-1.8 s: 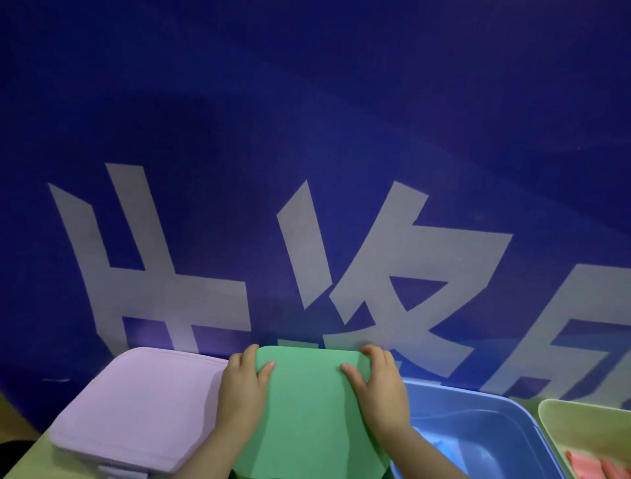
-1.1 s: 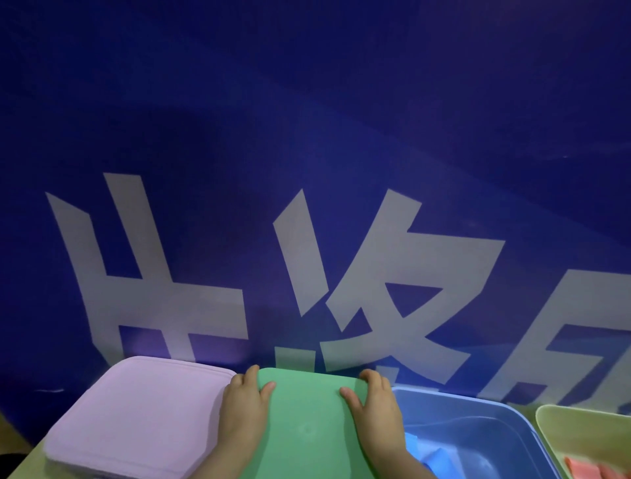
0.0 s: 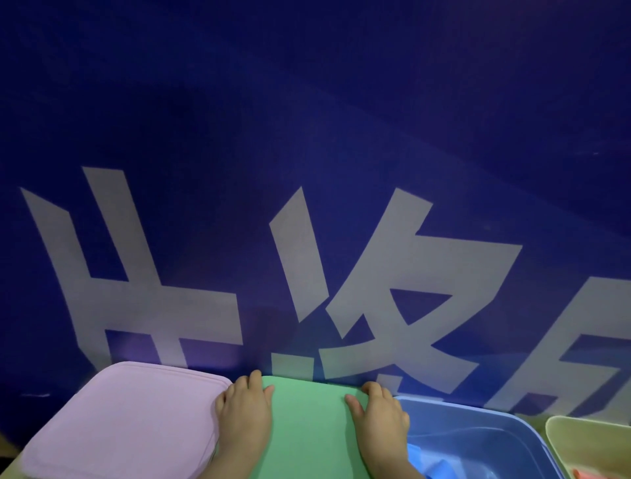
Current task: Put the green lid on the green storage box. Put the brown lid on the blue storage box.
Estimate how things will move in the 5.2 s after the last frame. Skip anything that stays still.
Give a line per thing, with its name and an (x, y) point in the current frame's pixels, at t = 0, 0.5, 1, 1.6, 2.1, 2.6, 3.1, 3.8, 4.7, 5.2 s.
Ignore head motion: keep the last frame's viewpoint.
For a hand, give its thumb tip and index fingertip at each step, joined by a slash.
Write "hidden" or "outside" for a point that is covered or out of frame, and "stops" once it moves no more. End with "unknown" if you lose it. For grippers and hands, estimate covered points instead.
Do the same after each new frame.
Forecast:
green plastic lid: (311, 439) (315, 439) (311, 447) (307, 449) (310, 450) (299, 445) stops
left hand: (270, 417)/(260, 400) (268, 417)/(258, 402) (270, 403)/(260, 395) (290, 413)/(259, 388) (290, 409)/(257, 382) (224, 456)/(185, 416) outside outside outside outside
right hand: (348, 385)/(361, 378) (347, 386)/(359, 382) (348, 386)/(358, 382) (334, 419)/(346, 446) (334, 422)/(360, 397) outside/(305, 420) outside outside outside outside

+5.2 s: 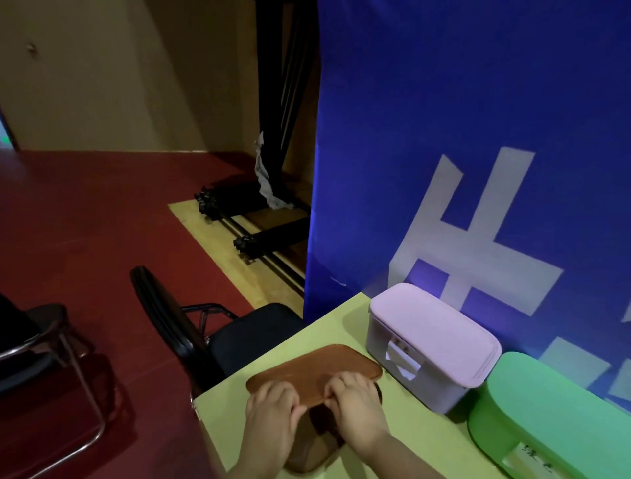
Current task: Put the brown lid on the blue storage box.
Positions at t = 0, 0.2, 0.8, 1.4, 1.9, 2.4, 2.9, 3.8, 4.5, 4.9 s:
reddish-brown ribbed lid: (314, 375) (320, 355) (614, 438) outside outside outside outside outside outside outside
left hand: (310, 416)/(299, 417) (316, 340)/(316, 351) outside outside outside outside outside outside outside outside
right hand: (324, 392)/(319, 385) (343, 350)/(341, 352) outside outside outside outside outside outside outside outside

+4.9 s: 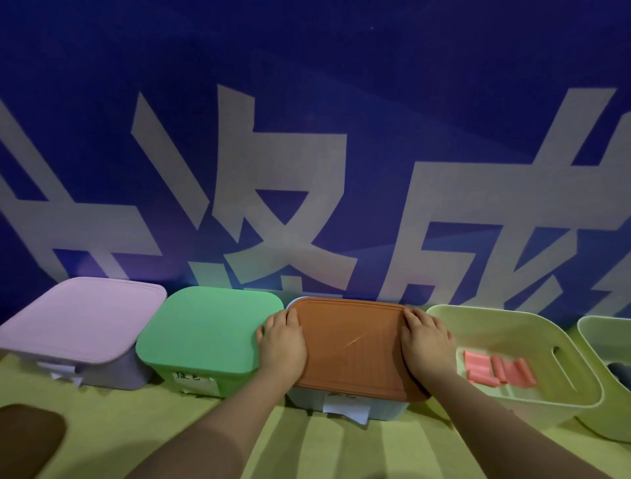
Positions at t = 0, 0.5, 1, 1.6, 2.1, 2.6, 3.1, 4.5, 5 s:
left hand: (297, 320)/(293, 303) (286, 317)/(290, 296) (290, 321)/(291, 294) (313, 323)/(297, 298) (321, 326)/(303, 300) (322, 328)/(304, 301) (322, 327)/(305, 300) (356, 344)/(338, 312) (341, 322)/(322, 298)
right hand: (405, 321)/(403, 307) (406, 322)/(403, 305) (389, 320)/(406, 300) (387, 326)/(407, 302) (379, 329)/(406, 303) (404, 323)/(408, 305) (395, 326)/(414, 305) (356, 332)/(378, 308) (367, 318)/(381, 303)

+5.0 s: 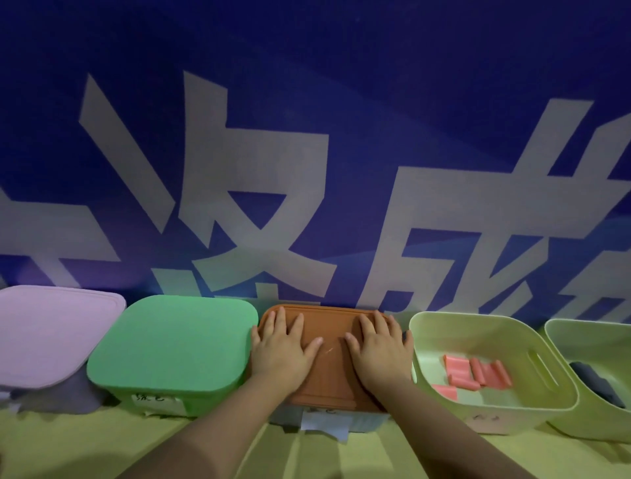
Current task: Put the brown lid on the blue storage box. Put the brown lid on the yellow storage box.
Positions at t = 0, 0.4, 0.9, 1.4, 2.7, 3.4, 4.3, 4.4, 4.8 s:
reddish-brown ribbed lid: (329, 355) (329, 354) (309, 347) stops
smooth brown lid: outside outside outside outside outside outside (321, 393) (382, 388) (492, 380)
left hand: (320, 332)/(300, 306) (313, 325)/(294, 298) (243, 320)/(234, 300) outside outside outside (274, 345)/(247, 316) (343, 340)/(317, 311) (463, 315)/(438, 298)
right hand: (347, 328)/(361, 310) (352, 321)/(362, 308) (288, 321)/(296, 302) outside outside outside (391, 352)/(417, 330) (453, 353)/(472, 332) (559, 339)/(579, 328)

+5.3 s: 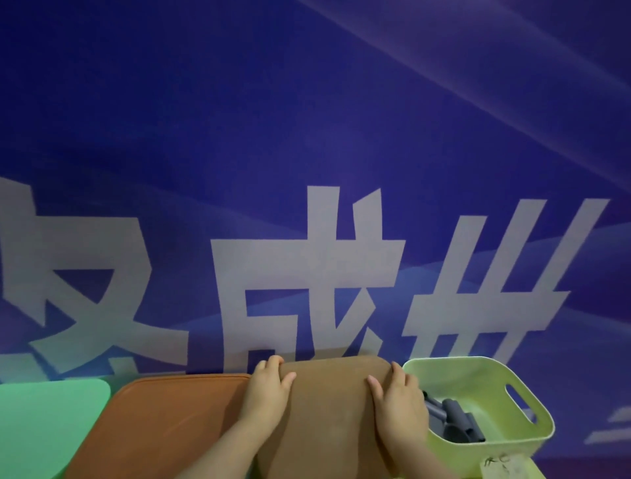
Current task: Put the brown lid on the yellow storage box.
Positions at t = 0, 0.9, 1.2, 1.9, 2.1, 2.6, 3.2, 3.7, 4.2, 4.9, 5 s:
smooth brown lid: (328, 420) (335, 416) (333, 415) (335, 412) (333, 412) (338, 411) (336, 412) (345, 393) stops
left hand: (291, 364)/(282, 353) (301, 366)/(292, 359) (299, 363)/(292, 358) (298, 362)/(292, 359) (299, 361)/(292, 360) (312, 383)/(291, 360) (306, 390)/(290, 366) (100, 377)/(88, 345) outside outside outside
right hand: (372, 371)/(395, 360) (377, 369)/(397, 363) (374, 368)/(392, 368) (374, 368)/(389, 361) (373, 368)/(389, 359) (369, 384)/(387, 364) (370, 385)/(386, 364) (225, 356)/(248, 321) outside outside outside

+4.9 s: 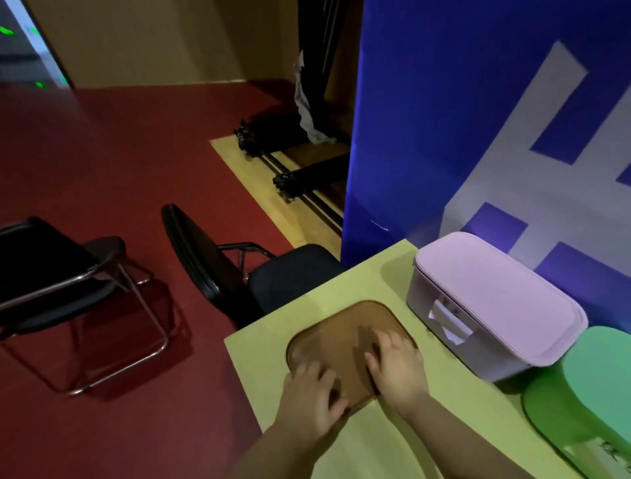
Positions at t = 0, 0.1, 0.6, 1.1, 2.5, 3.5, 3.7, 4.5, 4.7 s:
smooth brown lid: (350, 354) (351, 353) (350, 352) (381, 342) hidden hidden hidden hidden hidden
left hand: (347, 392)/(334, 376) (357, 410)/(340, 397) (356, 407)/(348, 399) (350, 356)/(362, 361) unknown
right hand: (367, 348)/(371, 322) (365, 359)/(369, 335) (360, 379)/(366, 354) (405, 376)/(415, 355) unknown

